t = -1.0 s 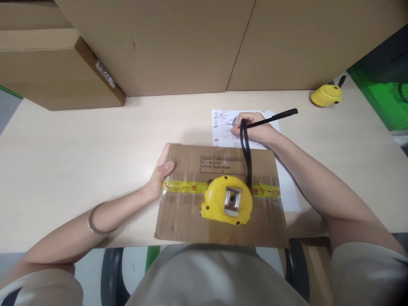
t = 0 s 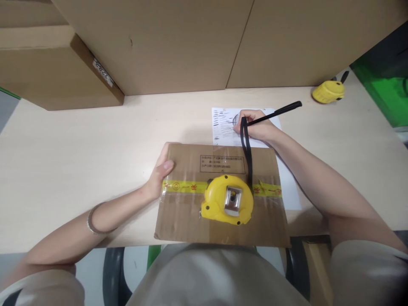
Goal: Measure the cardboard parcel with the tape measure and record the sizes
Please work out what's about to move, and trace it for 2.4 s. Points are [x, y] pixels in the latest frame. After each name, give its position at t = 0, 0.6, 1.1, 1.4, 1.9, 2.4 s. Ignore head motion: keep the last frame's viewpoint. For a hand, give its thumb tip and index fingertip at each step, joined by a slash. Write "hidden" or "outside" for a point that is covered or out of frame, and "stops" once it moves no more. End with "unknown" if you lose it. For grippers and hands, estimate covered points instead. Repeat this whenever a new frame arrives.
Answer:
black pen: [272, 115] [273, 114] [273, 112] [274, 113] [266, 93] [235, 123]
right hand: [229, 133]/[242, 127] [231, 133]/[244, 126] [231, 133]/[246, 126] [231, 133]/[245, 126] [234, 123]/[251, 124] [251, 126]/[247, 116]

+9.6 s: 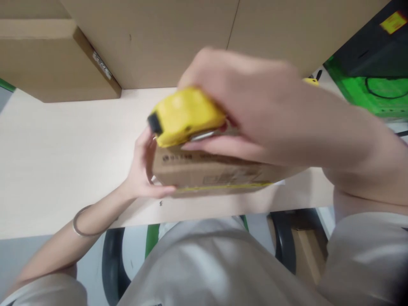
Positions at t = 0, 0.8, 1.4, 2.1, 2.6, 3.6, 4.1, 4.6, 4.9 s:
cardboard parcel with yellow tape: [226, 166] [216, 164] [212, 171] stops
yellow tape measure with black strap: [186, 117] [211, 174] stops
black pen: [218, 94] [218, 94] [249, 91] [254, 96] [251, 95] [250, 95] [250, 98] stops
left hand: [170, 193]/[155, 127] [172, 146]/[171, 133] [172, 146]/[175, 134] [172, 146]/[174, 136] [170, 145]/[176, 137] stops
right hand: [175, 143]/[167, 103] [241, 71]/[242, 92] [236, 84]/[246, 100] [217, 114]/[230, 110] [217, 112]/[231, 110] [222, 113]/[232, 110] stops

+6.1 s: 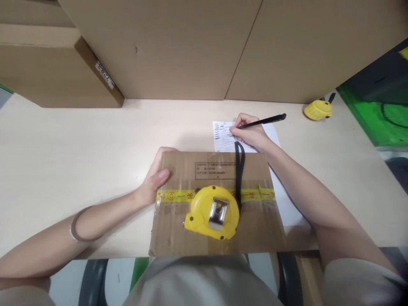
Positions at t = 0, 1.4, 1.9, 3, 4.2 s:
black pen: [259, 122] [260, 124] [260, 122] [261, 124] [241, 134]
left hand: [167, 169]/[177, 157] [167, 169]/[177, 157] [168, 169]/[178, 157] [167, 170]/[178, 157] [150, 163]/[181, 168]
right hand: [227, 132]/[237, 129] [227, 132]/[236, 129] [226, 132]/[236, 130] [228, 132]/[236, 129] [206, 259]/[207, 202]

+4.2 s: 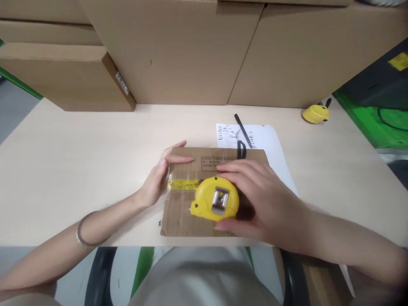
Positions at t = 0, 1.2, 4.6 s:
yellow tape measure with black strap: [216, 199] [297, 173] [276, 209]
left hand: [162, 156]/[188, 163] [178, 174]/[189, 161] [231, 272]/[222, 237]
right hand: [212, 239]/[212, 189] [270, 185]/[260, 169] [277, 226]/[268, 221]

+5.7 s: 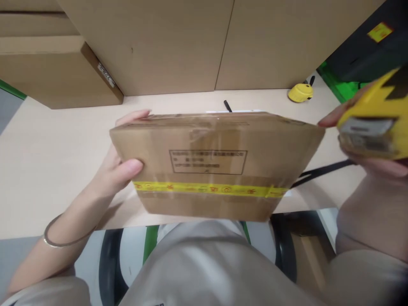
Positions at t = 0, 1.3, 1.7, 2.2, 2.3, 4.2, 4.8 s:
cardboard parcel with yellow tape: [212, 166] [220, 149] [221, 149] [225, 154] [225, 158] [216, 177] [215, 175]
yellow tape measure with black strap: hidden hidden hidden hidden [169, 131] [204, 181] [204, 181]
black pen: [228, 106] [228, 106] [228, 106] hidden hidden [233, 96] [252, 110]
left hand: [143, 162]/[150, 119] [176, 194]/[161, 145] [174, 199]/[161, 144] [176, 196]/[151, 126] [176, 192]/[155, 127] [176, 146]/[176, 151] [170, 148]/[177, 147]

